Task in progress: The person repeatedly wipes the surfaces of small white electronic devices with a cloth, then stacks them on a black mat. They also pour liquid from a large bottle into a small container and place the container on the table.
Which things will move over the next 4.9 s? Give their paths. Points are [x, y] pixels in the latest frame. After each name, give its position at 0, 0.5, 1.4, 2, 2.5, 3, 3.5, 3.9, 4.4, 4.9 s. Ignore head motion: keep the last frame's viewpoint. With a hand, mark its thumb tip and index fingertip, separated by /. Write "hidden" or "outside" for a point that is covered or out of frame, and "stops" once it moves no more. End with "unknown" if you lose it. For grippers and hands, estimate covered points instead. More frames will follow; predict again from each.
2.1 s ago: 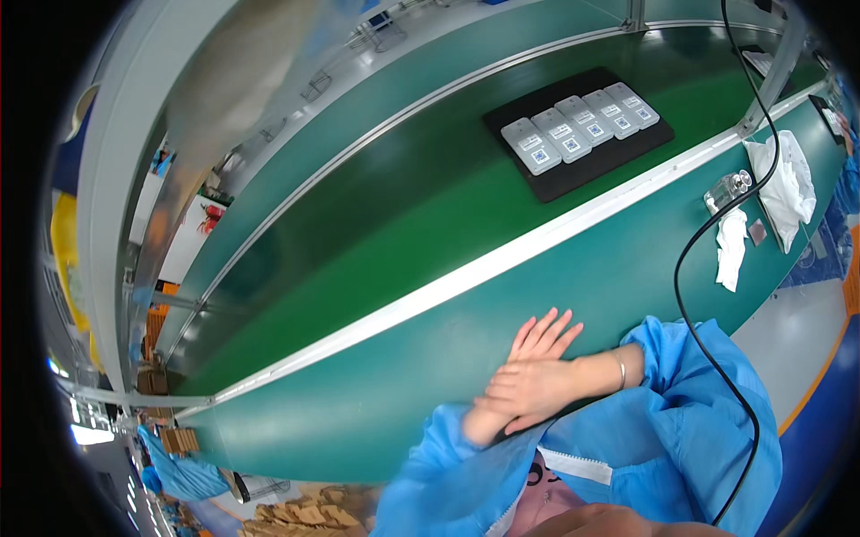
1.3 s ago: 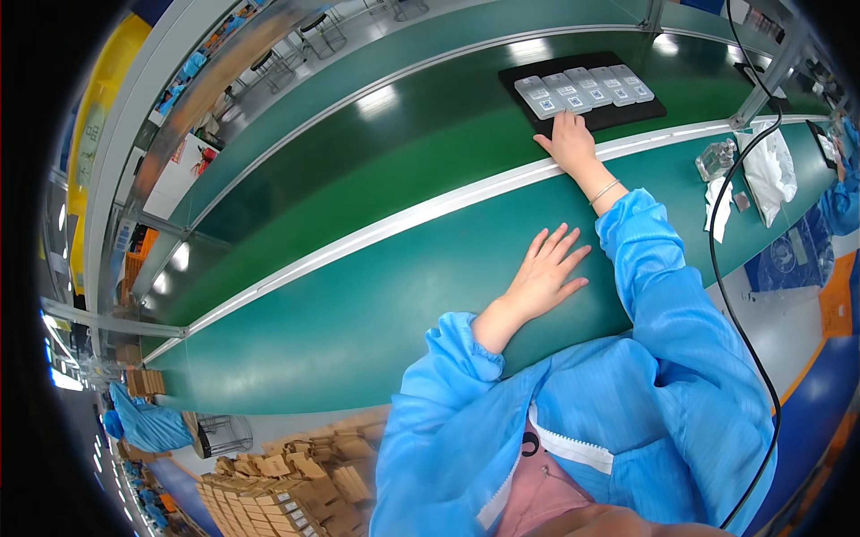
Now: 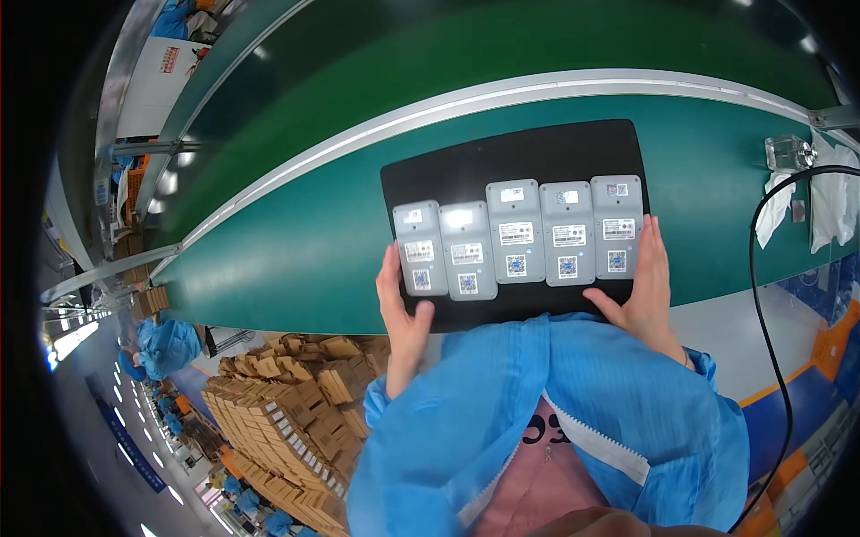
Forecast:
set of five white keypad devices: [516, 234] [511, 230] [513, 236] [516, 228] [504, 230] [510, 235] [531, 239] [498, 260] [494, 231] [517, 304]
left hand: [432, 295]/[391, 249] [480, 309]/[426, 250] [468, 305]/[409, 266] [401, 309]/[386, 264] [403, 289]/[390, 256] [436, 289]/[415, 237] [486, 280]/[453, 223] [445, 281]/[384, 215] [482, 253]/[477, 192] [551, 364]/[480, 253]
right hand: [585, 291]/[646, 226] [584, 291]/[644, 224] [661, 222]/[649, 201] [665, 190]/[658, 178] [656, 178]/[645, 160] [594, 271]/[586, 209] [530, 283]/[533, 206] [486, 258]/[510, 165] [516, 237]/[531, 165] [531, 310]/[563, 216]

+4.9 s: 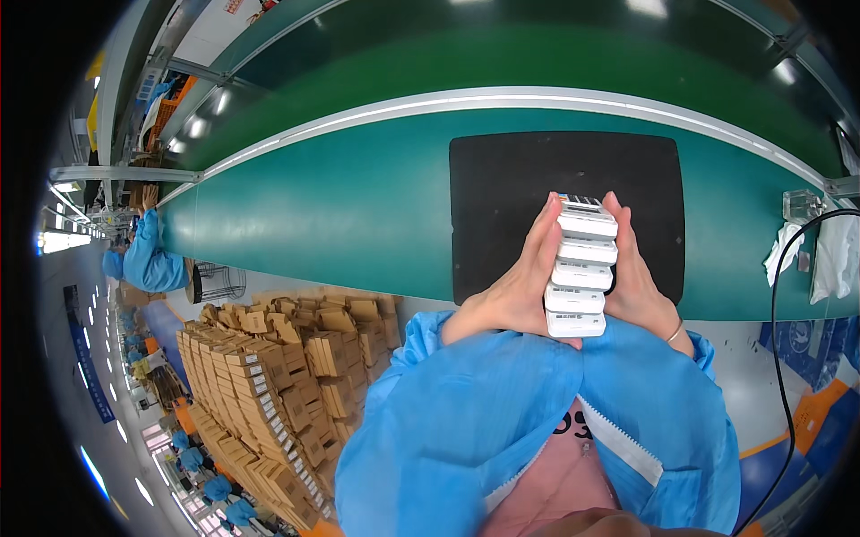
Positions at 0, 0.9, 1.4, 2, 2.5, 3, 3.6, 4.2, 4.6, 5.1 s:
black mat: [567, 222] [567, 222] [567, 222] [567, 222] [567, 222] [567, 222] [567, 222] [542, 181] [392, 26] [392, 26]
set of five white keypad devices: [582, 266] [570, 228] [575, 245] [511, 207] [572, 223] [579, 224] [578, 215] [552, 183] [384, 18] [384, 18]
left hand: [580, 351]/[555, 216] [508, 199]/[524, 164] [559, 317]/[577, 211] [549, 263]/[501, 197] [555, 292]/[538, 186] [554, 285]/[573, 179] [498, 254]/[480, 183] [439, 275]/[446, 255] [476, 243]/[477, 239] [471, 242]/[472, 241]
right hand: [566, 299]/[625, 204] [585, 294]/[639, 192] [577, 298]/[597, 188] [625, 226]/[632, 180] [612, 293]/[626, 189] [604, 283]/[607, 180] [673, 275]/[696, 214] [618, 284]/[649, 214] [438, 108]/[422, 90] [427, 126]/[424, 122]

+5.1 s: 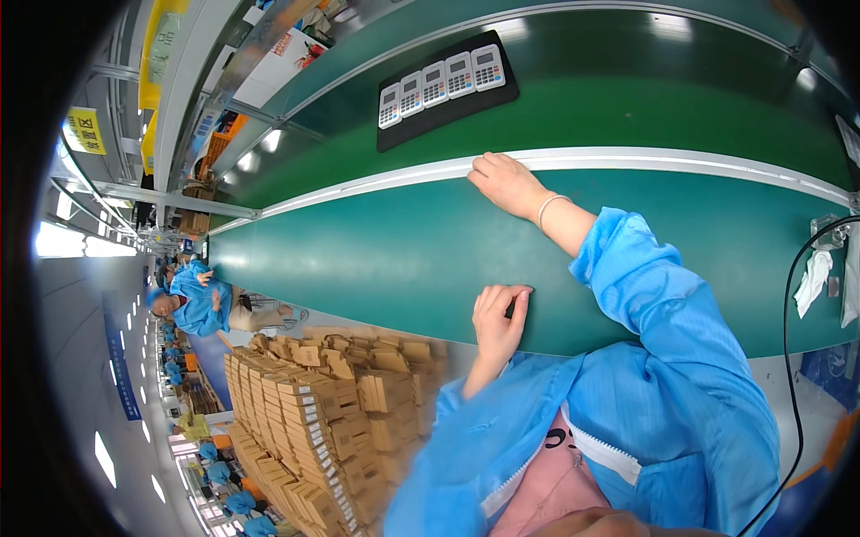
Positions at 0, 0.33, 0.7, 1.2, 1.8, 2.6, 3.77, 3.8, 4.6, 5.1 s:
left hand: [525, 294]/[526, 292] [524, 289]/[525, 287] [632, 263]/[631, 234] [645, 175]/[647, 166] [602, 134]/[606, 126] [483, 52]/[483, 60] [640, 310]/[671, 319] [643, 307]/[674, 317] [628, 241]/[644, 204] [604, 238]/[617, 199]
right hand: [483, 184]/[480, 181] [501, 188]/[496, 185] [613, 104]/[590, 109] [599, 108]/[583, 117] [601, 159]/[600, 151] [604, 140]/[602, 136] [570, 142]/[572, 145] [571, 141]/[573, 143] [683, 69]/[695, 63] [824, 150]/[828, 178]

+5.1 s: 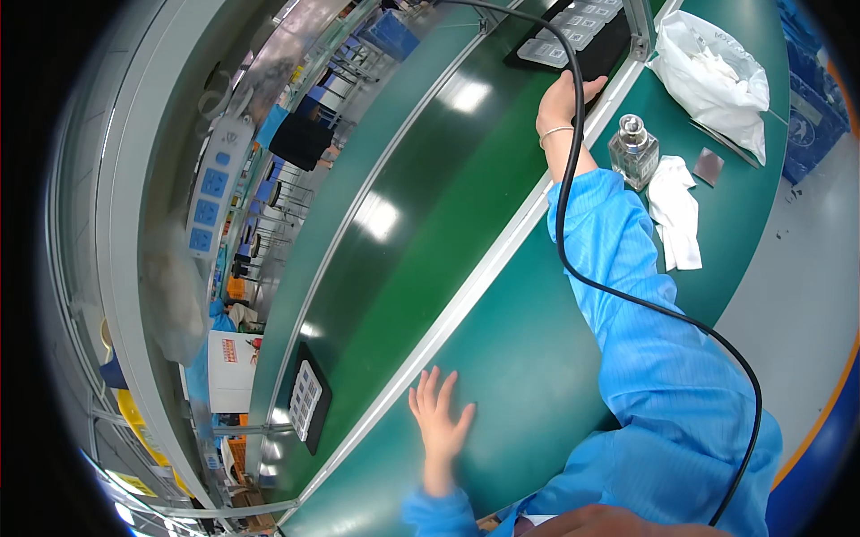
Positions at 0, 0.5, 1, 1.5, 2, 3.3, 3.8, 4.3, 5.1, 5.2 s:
black mat: [574, 40] [572, 28] [562, 32] [553, 50] [542, 56] [500, 103] [443, 322] [458, 423] [477, 428] [479, 426]
set of five white keypad devices: [570, 30] [568, 24] [559, 25] [547, 39] [535, 45] [489, 93] [425, 317] [457, 416] [488, 446] [488, 443]
left hand: [472, 407]/[453, 375] [473, 404]/[453, 374] [475, 412]/[456, 380] [480, 407]/[460, 374] [477, 408]/[456, 376] [485, 406]/[464, 378] [368, 390]/[370, 383] [388, 385]/[392, 377] [507, 492]/[437, 482] [507, 491]/[434, 479]
right hand: [566, 72]/[603, 77] [572, 57]/[585, 64] [557, 71]/[581, 63] [491, 97]/[480, 104] [499, 91]/[511, 87] [434, 147]/[433, 150] [471, 388]/[469, 388] [516, 443]/[507, 440] [591, 370]/[562, 361] [592, 369]/[564, 359]

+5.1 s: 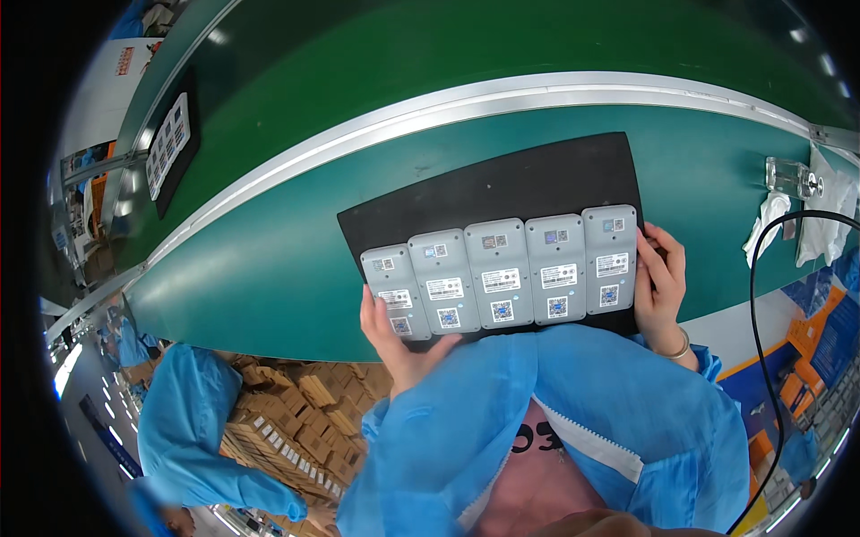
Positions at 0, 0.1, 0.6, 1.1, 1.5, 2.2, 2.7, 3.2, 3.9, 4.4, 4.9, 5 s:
black mat: [494, 242] [496, 240] [498, 241] [491, 254] [503, 262] [508, 245] [505, 250] [504, 252] [504, 236] stops
set of five white keypad devices: [500, 275] [501, 271] [516, 254] [511, 251] [504, 250] [497, 248] [500, 246] [511, 237] [521, 225] stops
left hand: [460, 332]/[382, 295] [460, 329]/[378, 288] [378, 369]/[363, 272] [342, 371]/[342, 272] [345, 357]/[345, 260] [355, 346]/[356, 256] [358, 333]/[367, 260] [364, 317]/[347, 264] [382, 293]/[351, 257] [366, 294]/[345, 256] [440, 303]/[403, 241] [442, 295]/[410, 232]
right hand: [645, 259]/[637, 232] [646, 259]/[638, 231] [664, 251]/[657, 223] [660, 236]/[655, 210] [651, 225]/[645, 206] [641, 235]/[639, 211] [646, 233]/[642, 210] [653, 223]/[649, 204] [657, 216]/[653, 198] [653, 231]/[659, 197] [597, 281]/[597, 222] [613, 283]/[612, 227]

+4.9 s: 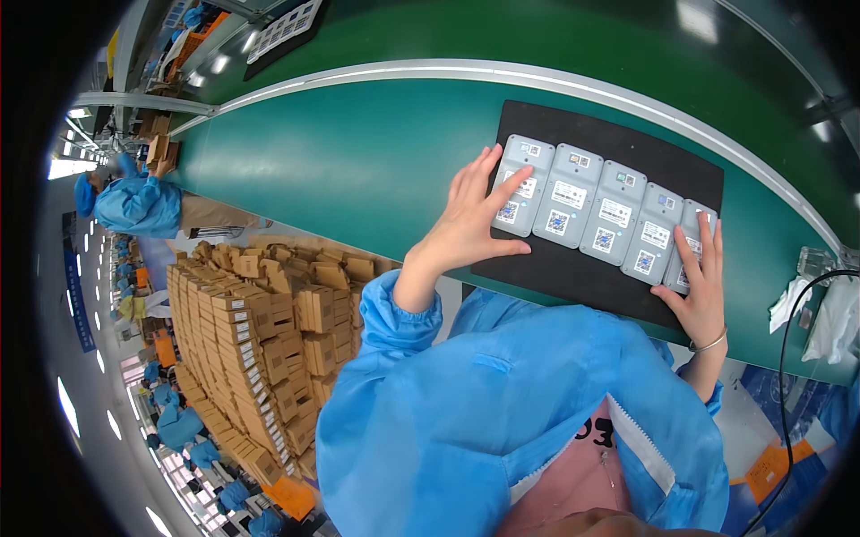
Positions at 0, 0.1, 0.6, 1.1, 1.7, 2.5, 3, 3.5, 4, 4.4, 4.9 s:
set of five white keypad devices: [614, 212] [617, 212] [616, 217] [591, 200] [608, 205] [613, 293] [614, 291] [601, 283] [600, 272] stops
white wiping cloth: [789, 302] [789, 302] [789, 302] [789, 302] [789, 302] [789, 302] [789, 302] [789, 302] [784, 306] [812, 303] [826, 272]
left hand: [523, 248]/[531, 171] [527, 243]/[539, 168] [580, 266]/[590, 189] [558, 244]/[567, 172] [615, 277]/[621, 188] [594, 350]/[619, 241] [598, 348]/[619, 229] [592, 345]/[624, 264] [585, 296]/[609, 234] [577, 347]/[604, 244] [582, 345]/[610, 250]
right hand: [655, 290]/[676, 232] [671, 291]/[690, 235] [619, 279]/[643, 224] [601, 248]/[650, 190] [615, 233]/[651, 175] [590, 307]/[680, 255] [599, 290]/[676, 243] [638, 316]/[675, 249] [796, 313]/[797, 313] [830, 296]/[829, 296] [824, 255]/[830, 266]

